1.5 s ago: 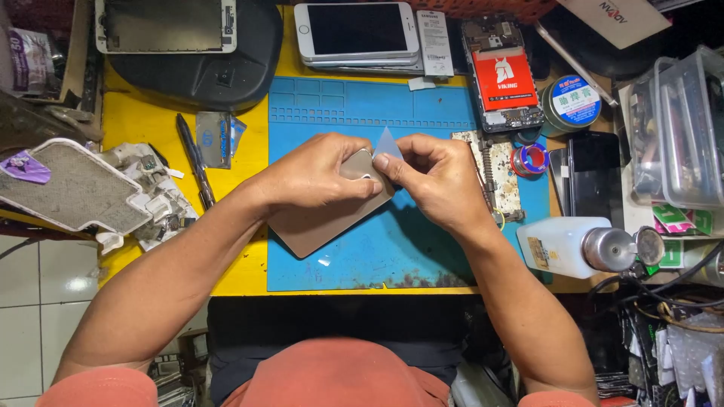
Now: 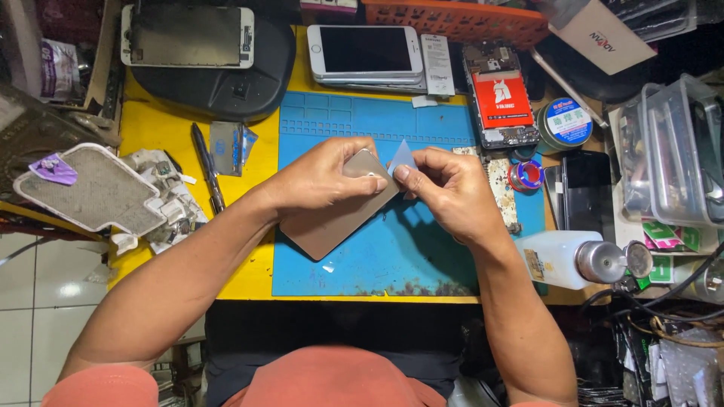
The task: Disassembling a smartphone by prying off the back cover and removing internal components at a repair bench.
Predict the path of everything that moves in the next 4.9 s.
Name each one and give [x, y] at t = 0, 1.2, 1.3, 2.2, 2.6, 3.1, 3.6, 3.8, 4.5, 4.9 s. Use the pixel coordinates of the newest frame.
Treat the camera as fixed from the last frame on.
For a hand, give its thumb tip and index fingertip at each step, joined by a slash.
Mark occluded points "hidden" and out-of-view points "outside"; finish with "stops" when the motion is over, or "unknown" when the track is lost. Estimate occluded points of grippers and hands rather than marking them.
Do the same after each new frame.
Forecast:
gold Samsung smartphone: [339, 205] [345, 198] [345, 198] [354, 178] [354, 177] [370, 172] [361, 168] stops
thin blue plastic pry card: [402, 159] [410, 154] [409, 153] [410, 130] [409, 131] [425, 123] [415, 124] stops
left hand: [379, 189]/[372, 184] [380, 174]/[369, 167] [386, 178]/[376, 172] [380, 141]/[363, 137] [378, 139]/[361, 135] [401, 149]/[393, 132] [395, 145]/[381, 136] [396, 147]/[382, 138] [398, 158]/[387, 145] [398, 154]/[386, 145]
right hand: [399, 169]/[396, 173] [400, 165]/[399, 163] [399, 164]/[397, 162] [393, 137]/[396, 138] [395, 134]/[397, 137] [398, 133]/[410, 129] [397, 132]/[401, 132] [402, 127]/[404, 126] stops

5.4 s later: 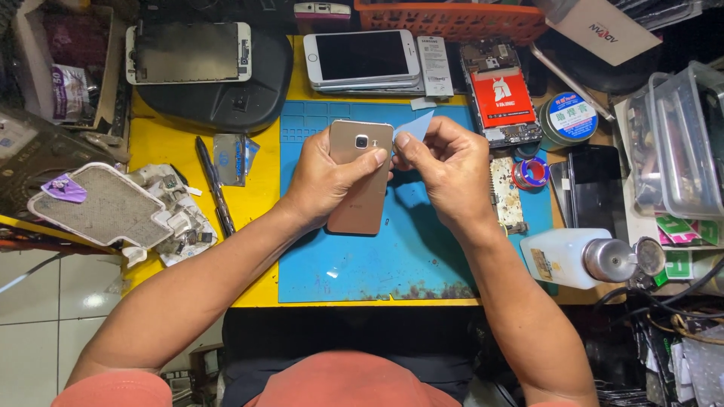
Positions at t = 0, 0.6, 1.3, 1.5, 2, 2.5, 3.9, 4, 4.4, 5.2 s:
left hand: [394, 158]/[379, 148] [392, 157]/[378, 149] [391, 155]/[376, 147] [394, 157]/[379, 150] [391, 150]/[379, 145] [370, 142]/[372, 129] [383, 142]/[375, 142] stops
right hand: [397, 134]/[398, 136] [394, 140]/[399, 145] [394, 143]/[396, 147] [396, 144]/[397, 147] [418, 138]/[415, 139] [645, 250]/[645, 234] [384, 133]/[387, 125] [384, 134]/[387, 126] [383, 139]/[386, 130] [388, 134]/[388, 128]

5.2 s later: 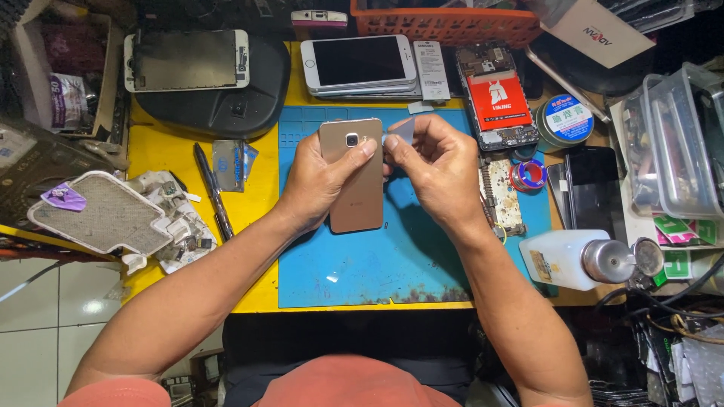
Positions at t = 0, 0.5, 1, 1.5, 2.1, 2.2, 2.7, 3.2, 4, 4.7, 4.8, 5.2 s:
thin blue plastic pry card: [400, 132] [398, 134] [400, 141] [400, 139] [399, 139] [398, 139] [398, 140] [400, 133] [396, 152] [395, 164] [394, 161] [403, 151]
left hand: [379, 146]/[373, 146] [375, 146]/[367, 144] [369, 146]/[364, 144] [370, 145]/[365, 145] [372, 144]/[365, 144] [368, 142]/[362, 144] [368, 142]/[362, 141] [369, 146]/[363, 145] [368, 144]/[360, 147] [364, 141]/[358, 141] [362, 138]/[358, 139] [368, 129]/[371, 131]
right hand: [384, 138]/[385, 132] [383, 141]/[382, 136] [380, 150]/[380, 146] [383, 143]/[384, 142] [383, 145]/[384, 142] [380, 146]/[382, 144] [381, 147]/[381, 146] [385, 142]/[386, 152] [392, 154]/[398, 174] [387, 169]/[398, 185] [384, 166]/[394, 183] [385, 161]/[390, 163]

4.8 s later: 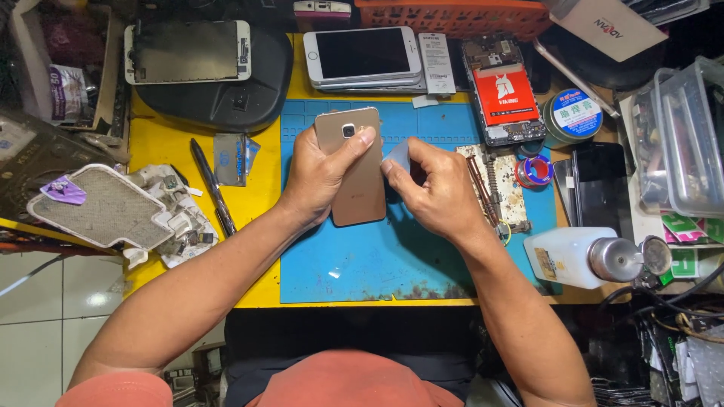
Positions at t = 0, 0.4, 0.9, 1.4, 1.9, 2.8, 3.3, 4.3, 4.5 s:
gold Samsung smartphone: [353, 167] [359, 156] [354, 154] [351, 151] [349, 149] [339, 140] [357, 124] stops
thin blue plastic pry card: [398, 156] [408, 145] [403, 140] [400, 146] [399, 150] [390, 157] [412, 139] [408, 146] [409, 145]
left hand: [367, 132]/[362, 133] [373, 122]/[377, 124] [375, 138]/[373, 138] [369, 133]/[368, 133] [363, 130]/[362, 127] [356, 121]/[354, 113] [377, 126]/[379, 117] [392, 161]/[391, 136] [393, 161]/[392, 137]
right hand: [389, 160]/[398, 178] [390, 156]/[395, 158] [390, 150]/[398, 167] [389, 150]/[389, 169] [387, 150]/[383, 171] [383, 164]/[384, 178] [401, 149]/[400, 153] [397, 152]/[400, 168] [395, 151]/[395, 169]

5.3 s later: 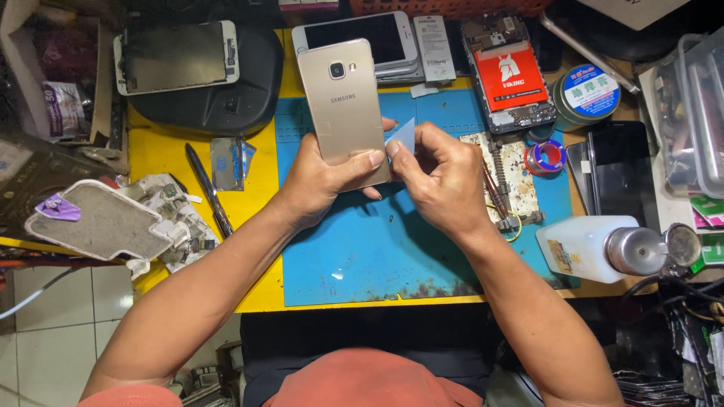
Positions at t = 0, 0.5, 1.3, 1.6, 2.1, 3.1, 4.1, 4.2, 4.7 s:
gold Samsung smartphone: [346, 118] [347, 120] [346, 118] [347, 118] [342, 116] [333, 110] [337, 198] stops
thin blue plastic pry card: [403, 137] [404, 142] [408, 153] [410, 154] [409, 157] [408, 153] [384, 142] [382, 144] [391, 142]
left hand: [387, 154]/[386, 129] [386, 156]/[385, 134] [380, 151]/[380, 133] [382, 151]/[382, 134] [379, 150]/[381, 129] [378, 134]/[376, 113] [375, 175]/[376, 178] [377, 179]/[379, 181] [377, 174]/[381, 175]
right hand: [395, 142]/[396, 161] [386, 146]/[399, 168] [394, 155]/[393, 169] [394, 156]/[392, 171] [397, 159]/[393, 174] [377, 165]/[386, 148] [391, 165]/[385, 145] [402, 153]/[400, 135] [391, 156]/[392, 157]

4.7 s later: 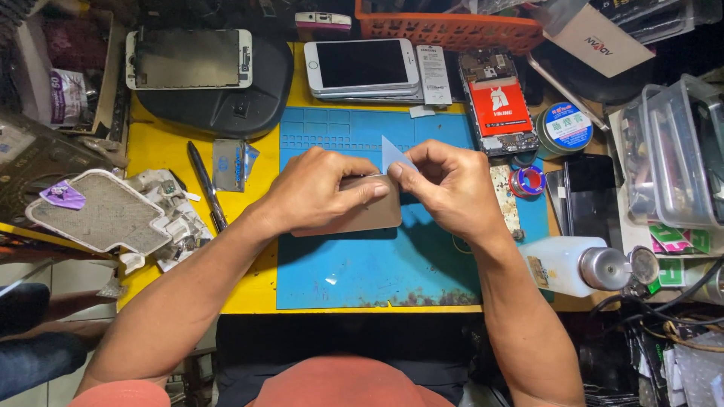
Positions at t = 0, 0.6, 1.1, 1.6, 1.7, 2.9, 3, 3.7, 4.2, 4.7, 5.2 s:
thin blue plastic pry card: [394, 156] [411, 161] [411, 165] [410, 167] [410, 166] [410, 160] [413, 163] [409, 167] stops
left hand: [381, 184]/[383, 185] [374, 179]/[381, 176] [378, 179]/[385, 173] [380, 183]/[387, 174] [379, 182]/[385, 173] [377, 178]/[384, 167] [380, 185]/[392, 157] [386, 231]/[389, 173] [391, 201]/[386, 167] stops
right hand: [393, 169]/[394, 170] [398, 172]/[404, 176] [401, 170]/[399, 178] [400, 170]/[399, 182] [398, 169]/[398, 181] [397, 171]/[403, 186] [401, 173]/[406, 188] [400, 175]/[404, 195] [400, 183]/[399, 199] [401, 182]/[402, 203] [402, 182]/[404, 204]

